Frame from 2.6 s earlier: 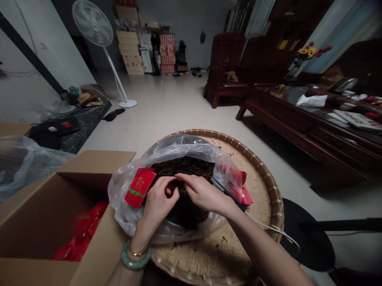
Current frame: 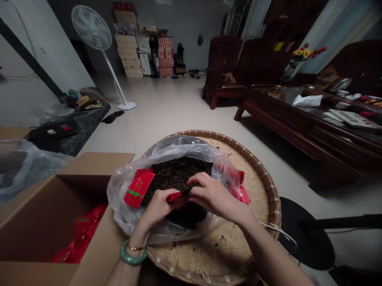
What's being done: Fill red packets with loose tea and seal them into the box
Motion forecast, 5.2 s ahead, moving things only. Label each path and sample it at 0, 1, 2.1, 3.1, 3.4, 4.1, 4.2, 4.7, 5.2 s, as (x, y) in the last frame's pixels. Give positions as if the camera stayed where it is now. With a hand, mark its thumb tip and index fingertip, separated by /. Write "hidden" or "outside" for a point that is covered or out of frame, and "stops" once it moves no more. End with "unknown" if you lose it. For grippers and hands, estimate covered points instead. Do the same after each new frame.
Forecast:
red tea packet with green band: (176, 197) (179, 205) (184, 194) (186, 204) (189, 207) (189, 206) (189, 206) (186, 204) (187, 203)
left hand: (182, 202)/(181, 203) (181, 202)/(189, 203) (195, 200)/(190, 190) (194, 209)/(192, 204) (188, 192)/(189, 197) (191, 192)/(191, 193) (191, 192)/(190, 192) (196, 196)/(193, 192) (198, 198)/(195, 195)
right hand: (191, 198)/(189, 198) (182, 219)/(180, 207) (192, 184)/(197, 179) (194, 201)/(192, 204) (191, 195)/(194, 196) (190, 191)/(195, 197) (190, 190)/(195, 197) (207, 188)/(207, 178) (213, 195)/(209, 180)

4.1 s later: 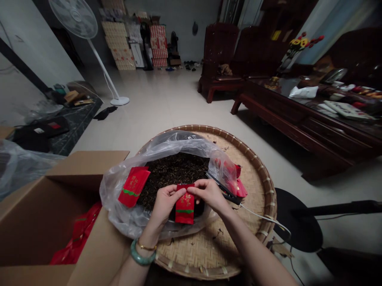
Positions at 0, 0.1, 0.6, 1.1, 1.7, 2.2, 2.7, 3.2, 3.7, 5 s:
black handheld heat sealer: (225, 191) (225, 191) (219, 187) (218, 186) (215, 187) (206, 187) (207, 187) (212, 182) (222, 189) (225, 191)
left hand: (187, 189)/(187, 191) (187, 189)/(186, 189) (192, 193)/(189, 189) (194, 195)/(192, 191) (196, 200)/(194, 195) (198, 203)/(197, 198) (198, 203)/(197, 199) (197, 202)/(195, 198) (197, 197)/(195, 191) unknown
right hand: (186, 188)/(192, 194) (186, 188)/(191, 194) (204, 184)/(203, 174) (209, 191)/(206, 176) (205, 190)/(201, 181) (197, 192)/(193, 183) (197, 191)/(194, 181) (202, 186)/(200, 176) (201, 183)/(200, 181) (173, 192)/(168, 173)

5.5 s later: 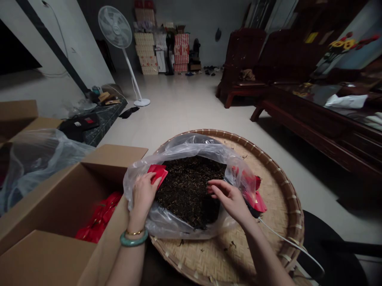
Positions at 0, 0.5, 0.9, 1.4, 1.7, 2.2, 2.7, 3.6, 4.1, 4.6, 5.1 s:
red tea packet with green band: (156, 175) (195, 190) (198, 198) (197, 197) (193, 200) (198, 193) (197, 196) (187, 190) (182, 189) (183, 194) (185, 194)
left hand: (159, 177)/(158, 175) (193, 196)/(196, 193) (196, 197)/(196, 196) (196, 199)/(196, 196) (193, 195)/(192, 193) (193, 193)/(193, 190) (187, 185)/(195, 183) (190, 193)/(189, 180) (190, 193)/(180, 173) (181, 190)/(185, 176) (183, 186)/(189, 178)
right hand: (211, 186)/(207, 184) (202, 187)/(199, 178) (207, 191)/(203, 179) (205, 190)/(205, 188) (210, 193)/(205, 194) (212, 194)/(209, 194) (210, 190)/(198, 195) (216, 181)/(206, 177) (204, 203)/(195, 193) (204, 195)/(198, 187) (208, 180)/(202, 178)

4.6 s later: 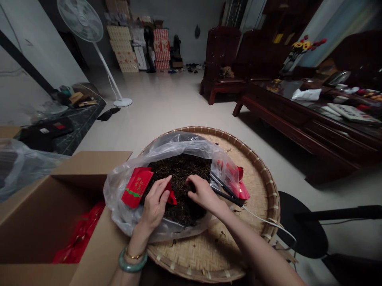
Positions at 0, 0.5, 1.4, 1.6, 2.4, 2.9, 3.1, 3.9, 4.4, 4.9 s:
red tea packet with green band: (170, 195) (172, 194) (179, 185) (179, 183) (181, 180) (181, 178) (180, 175) (183, 179) (180, 186) (176, 187)
left hand: (168, 192)/(171, 177) (169, 187)/(175, 178) (188, 186)/(182, 171) (186, 184)/(181, 174) (184, 184)/(179, 165) (186, 181)/(178, 163) (189, 181)/(182, 163) (182, 185)/(184, 171) (184, 187)/(182, 175) (180, 189)/(176, 174)
right hand: (192, 193)/(185, 186) (194, 178)/(189, 176) (197, 192)/(191, 175) (193, 192)/(189, 178) (193, 187)/(185, 184) (194, 184)/(184, 184) (190, 181)/(181, 180) (193, 174)/(183, 175) (184, 189)/(178, 180) (183, 190)/(170, 179)

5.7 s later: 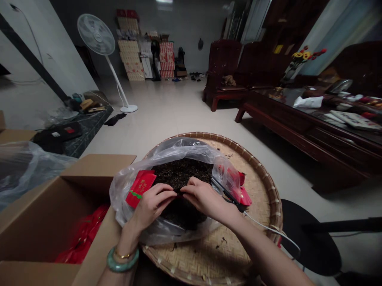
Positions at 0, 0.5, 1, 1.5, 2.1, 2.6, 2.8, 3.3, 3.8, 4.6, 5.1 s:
red tea packet with green band: (176, 195) (173, 194) (177, 190) (181, 202) (178, 190) (184, 198) (187, 203) (181, 204) (186, 204) stops
left hand: (171, 197)/(177, 195) (172, 197)/(174, 197) (178, 193)/(179, 193) (174, 205)/(179, 207) (178, 186)/(178, 189) (196, 201)/(191, 192) (198, 210)/(193, 199) (191, 206)/(192, 200) (192, 203)/(190, 205) (187, 190)/(185, 191) (198, 197)/(194, 195)
right hand: (185, 196)/(179, 194) (180, 200)/(176, 194) (184, 193)/(179, 189) (191, 203)/(186, 201) (184, 191)/(185, 192) (189, 195)/(191, 191) (193, 208)/(197, 205) (193, 205)/(189, 206) (192, 201)/(190, 204) (190, 191)/(190, 192) (199, 187)/(198, 182)

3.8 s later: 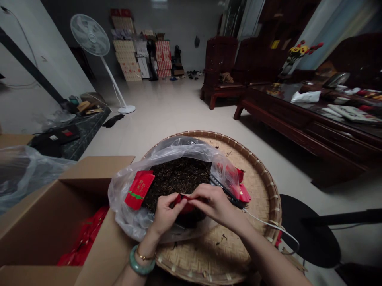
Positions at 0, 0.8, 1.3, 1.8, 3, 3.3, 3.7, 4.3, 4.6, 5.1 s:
red tea packet with green band: (184, 203) (185, 206) (185, 205) (183, 203) (190, 206) (190, 206) (190, 204) (191, 207) (190, 208) (150, 188)
black handheld heat sealer: (228, 195) (228, 195) (228, 195) (220, 187) (201, 189) (200, 189) (204, 185) (227, 196) stops
left hand: (190, 202)/(188, 204) (185, 189)/(184, 190) (196, 196)/(193, 193) (195, 196)/(193, 192) (200, 205)/(197, 202) (199, 204)/(197, 201) (199, 203)/(197, 201) (197, 193)/(195, 194) (190, 186)/(194, 192) (172, 184)/(175, 178)
right hand: (190, 200)/(188, 202) (188, 189)/(188, 191) (198, 186)/(196, 180) (211, 190)/(209, 178) (194, 194)/(190, 188) (193, 195)/(191, 187) (197, 190)/(195, 182) (194, 190)/(197, 196) (191, 195)/(194, 199) (191, 183)/(183, 168)

